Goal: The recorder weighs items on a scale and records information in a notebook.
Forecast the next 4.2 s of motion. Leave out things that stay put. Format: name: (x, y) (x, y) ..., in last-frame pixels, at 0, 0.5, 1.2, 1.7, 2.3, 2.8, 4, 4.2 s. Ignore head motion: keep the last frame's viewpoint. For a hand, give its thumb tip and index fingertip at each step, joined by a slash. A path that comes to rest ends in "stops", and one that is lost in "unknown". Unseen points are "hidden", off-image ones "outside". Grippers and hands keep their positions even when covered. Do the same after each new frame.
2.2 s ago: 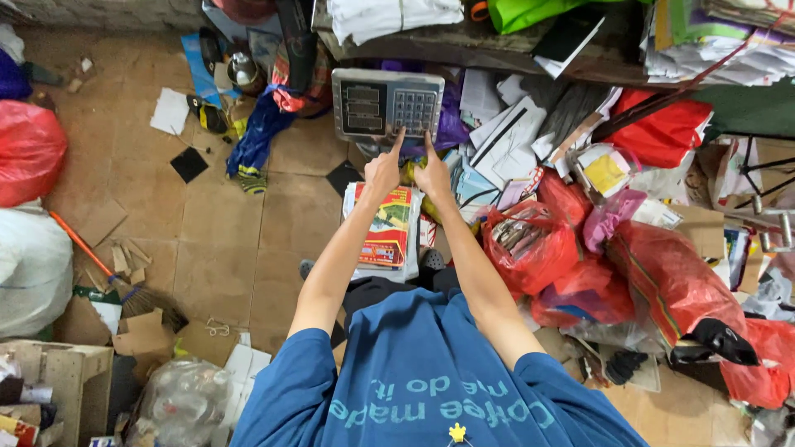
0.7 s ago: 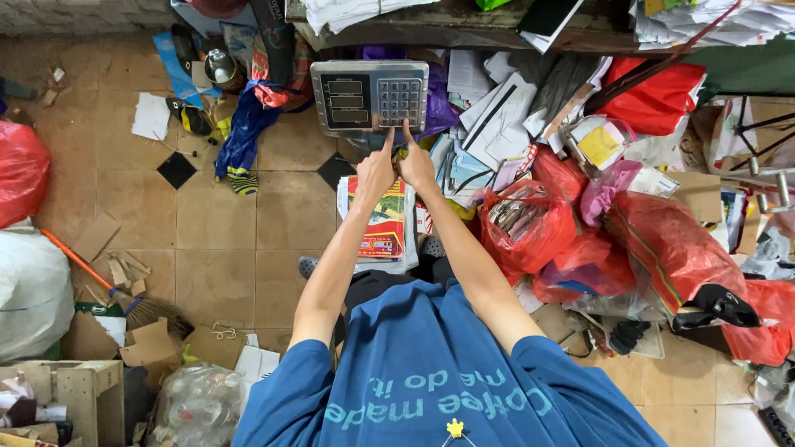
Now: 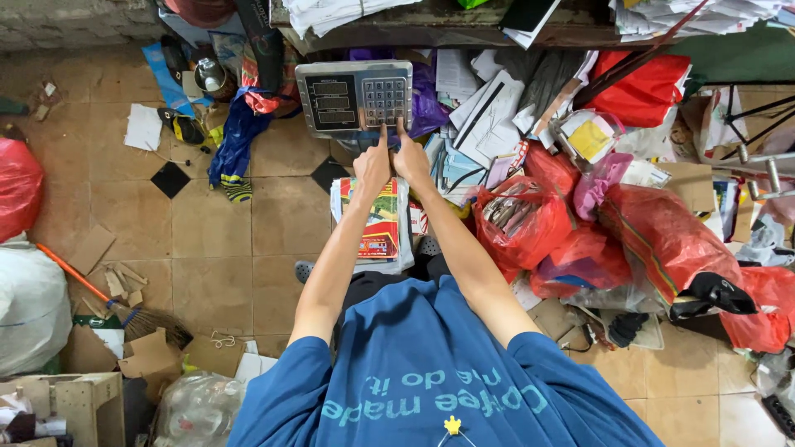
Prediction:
left hand: (386, 155)/(381, 120) (383, 153)/(378, 118) (377, 151)/(368, 113) (375, 154)/(374, 114) (377, 150)/(372, 111) (394, 142)/(381, 101) (386, 136)/(385, 95) (387, 133)/(387, 94)
right hand: (391, 151)/(401, 116) (392, 147)/(406, 106) (387, 151)/(399, 107) (386, 147)/(393, 107) (389, 144)/(397, 103) (399, 143)/(399, 103) (394, 134)/(400, 94) (393, 127)/(402, 86)

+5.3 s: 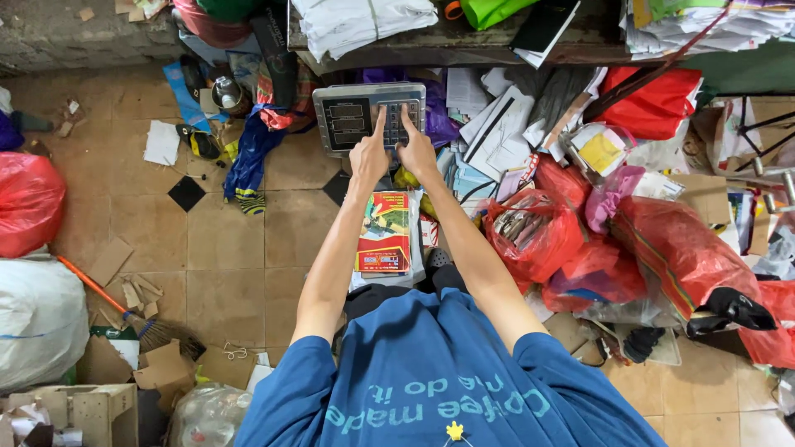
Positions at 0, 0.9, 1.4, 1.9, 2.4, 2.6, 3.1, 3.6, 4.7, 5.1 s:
left hand: (385, 151)/(379, 105) (381, 160)/(379, 115) (377, 157)/(379, 114) (378, 164)/(381, 119) (378, 167)/(380, 126) (379, 166)/(382, 127) (382, 172)/(381, 133) (386, 172)/(377, 136) (379, 163)/(378, 122) (382, 167)/(381, 125)
right hand: (400, 147)/(406, 102) (395, 147)/(398, 103) (396, 153)/(397, 109) (395, 156)/(396, 117) (392, 158)/(395, 118) (392, 158)/(394, 120) (394, 168)/(393, 123) (392, 166)/(397, 124) (404, 160)/(404, 116) (397, 154)/(408, 108)

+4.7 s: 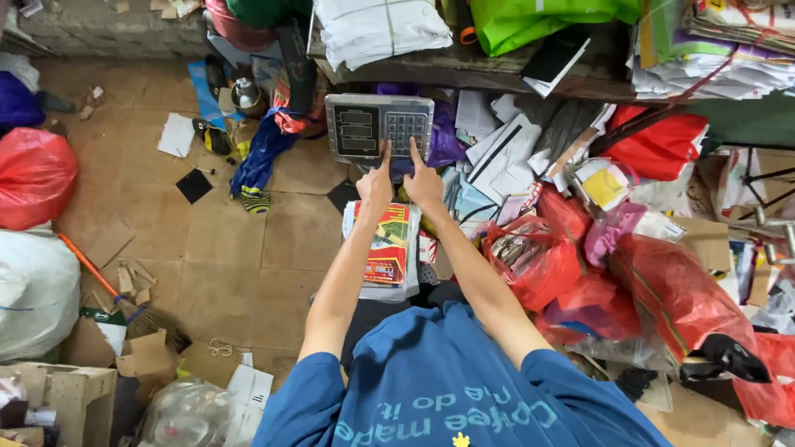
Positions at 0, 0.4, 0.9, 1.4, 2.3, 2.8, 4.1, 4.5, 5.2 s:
left hand: (384, 178)/(387, 138) (387, 181)/(390, 142) (387, 185)/(386, 141) (389, 185)/(385, 141) (340, 268)/(337, 256) (374, 209)/(356, 177) (355, 155)/(358, 103) (351, 152)/(354, 103) (351, 151)/(358, 109)
right hand: (408, 176)/(412, 135) (402, 170)/(417, 128) (406, 176)/(416, 133) (408, 165)/(426, 125) (409, 179)/(418, 136) (399, 181)/(403, 138) (394, 168)/(415, 127) (396, 175)/(409, 135) (397, 176)/(412, 134)

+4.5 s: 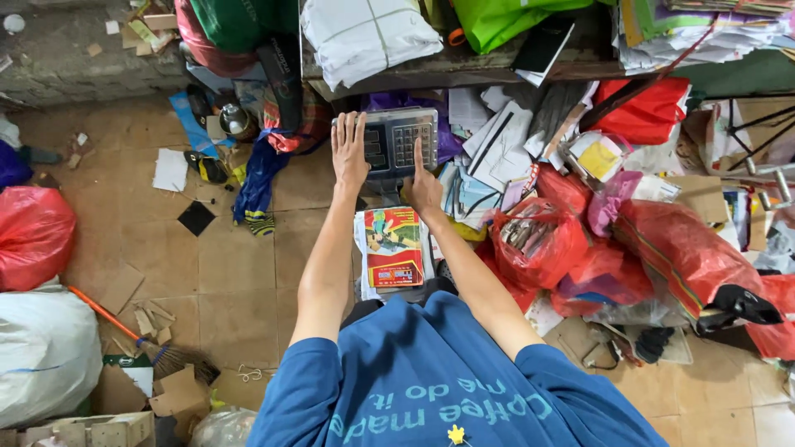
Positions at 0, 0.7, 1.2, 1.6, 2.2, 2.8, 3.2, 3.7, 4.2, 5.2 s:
black notebook with lined pages: (544, 48) (544, 48) (544, 48) (544, 48) (535, 68) (500, 176) (428, 216) (380, 247) (406, 216) (399, 183)
blue pen: hidden hidden hidden hidden hidden hidden hidden hidden (405, 233) (394, 178)
left hand: (363, 162)/(362, 113) (363, 161)/(368, 118) (424, 206)/(418, 171) (469, 232)/(451, 201) (486, 231)/(471, 198) (463, 217)/(465, 213) (425, 241)/(413, 224) (404, 249)/(368, 229) (399, 217)/(398, 202) (371, 206)/(391, 187)
right hand: (412, 178)/(422, 137) (412, 179)/(424, 135) (467, 188)/(492, 156) (536, 106)/(561, 116) (531, 87)/(531, 97) (509, 197)/(511, 200) (437, 241)/(442, 247) (396, 283)/(405, 277) (426, 244)/(431, 215) (395, 205)/(402, 187)

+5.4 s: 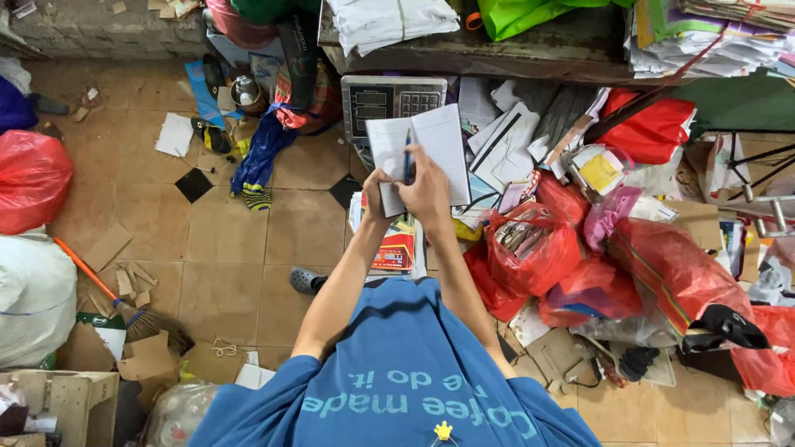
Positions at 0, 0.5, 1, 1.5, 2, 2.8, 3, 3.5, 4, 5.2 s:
black notebook with lined pages: (419, 154) (431, 166) (442, 158) (454, 153) (443, 130) (452, 129) (459, 130) (459, 138) (450, 144) (449, 147)
blue pen: (407, 156) (469, 159) (490, 165) (505, 162) (463, 195) (477, 205) (494, 199) (480, 196) (472, 205) (469, 210)
left hand: (387, 178)/(405, 165) (396, 185)/(407, 180) (375, 210)/(427, 176) (441, 184)/(443, 176) (428, 180)/(437, 173) (421, 184)/(430, 172) (428, 188)/(442, 175) (422, 186)/(426, 168) (419, 192)/(417, 171) (418, 195)/(419, 175)
right hand: (398, 180)/(407, 152) (446, 153)/(475, 150) (478, 137)/(491, 159) (509, 134)/(509, 152) (436, 169)/(442, 166) (428, 172)/(444, 174) (436, 174)/(455, 180) (430, 178)/(445, 183) (423, 184)/(438, 187) (422, 188)/(439, 193)

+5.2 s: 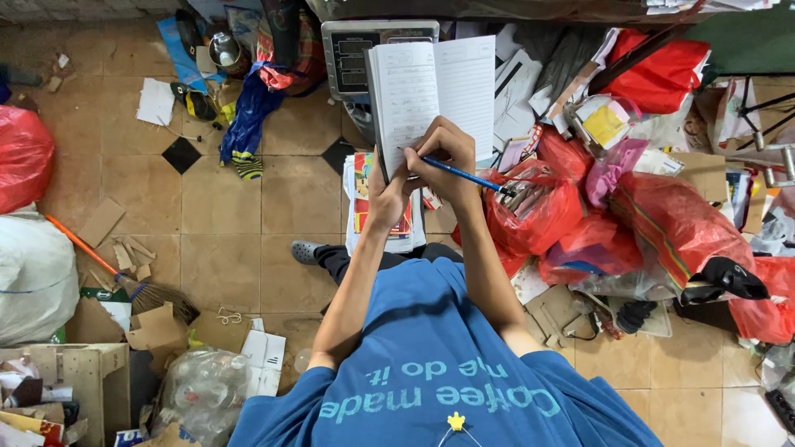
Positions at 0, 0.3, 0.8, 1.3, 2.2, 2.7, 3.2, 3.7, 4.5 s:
blue pen: (460, 173) (456, 172) (456, 173) (455, 172) (464, 173) (469, 168) (474, 177) (478, 177) (465, 178)
right hand: (407, 152)/(426, 156) (405, 152)/(424, 156) (406, 153)/(424, 158) (405, 152)/(421, 157) (408, 148)/(426, 157) (415, 143)/(434, 153) (423, 147)/(443, 155) (421, 150)/(440, 159) (412, 146)/(428, 154)

